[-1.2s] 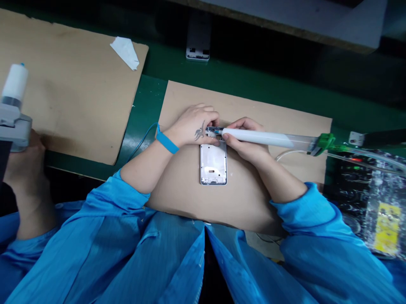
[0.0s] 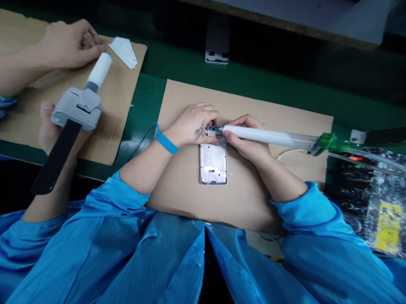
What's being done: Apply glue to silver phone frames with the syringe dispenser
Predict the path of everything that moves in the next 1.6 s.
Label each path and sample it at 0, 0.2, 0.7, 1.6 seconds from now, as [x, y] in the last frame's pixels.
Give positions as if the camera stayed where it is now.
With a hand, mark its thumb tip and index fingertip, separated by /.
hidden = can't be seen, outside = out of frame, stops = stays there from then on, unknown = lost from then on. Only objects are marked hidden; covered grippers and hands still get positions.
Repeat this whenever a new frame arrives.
white glue syringe dispenser: [273, 138] [271, 137] [268, 138] [250, 140]
silver phone frame: [213, 157] [213, 157] [213, 157] [229, 133]
left hand: [217, 144]/[214, 128] [217, 145]/[214, 128] [217, 143]/[214, 129] [193, 109]/[197, 110]
right hand: [218, 131]/[229, 129] [218, 130]/[228, 129] [217, 132]/[226, 129] [238, 119]/[242, 105]

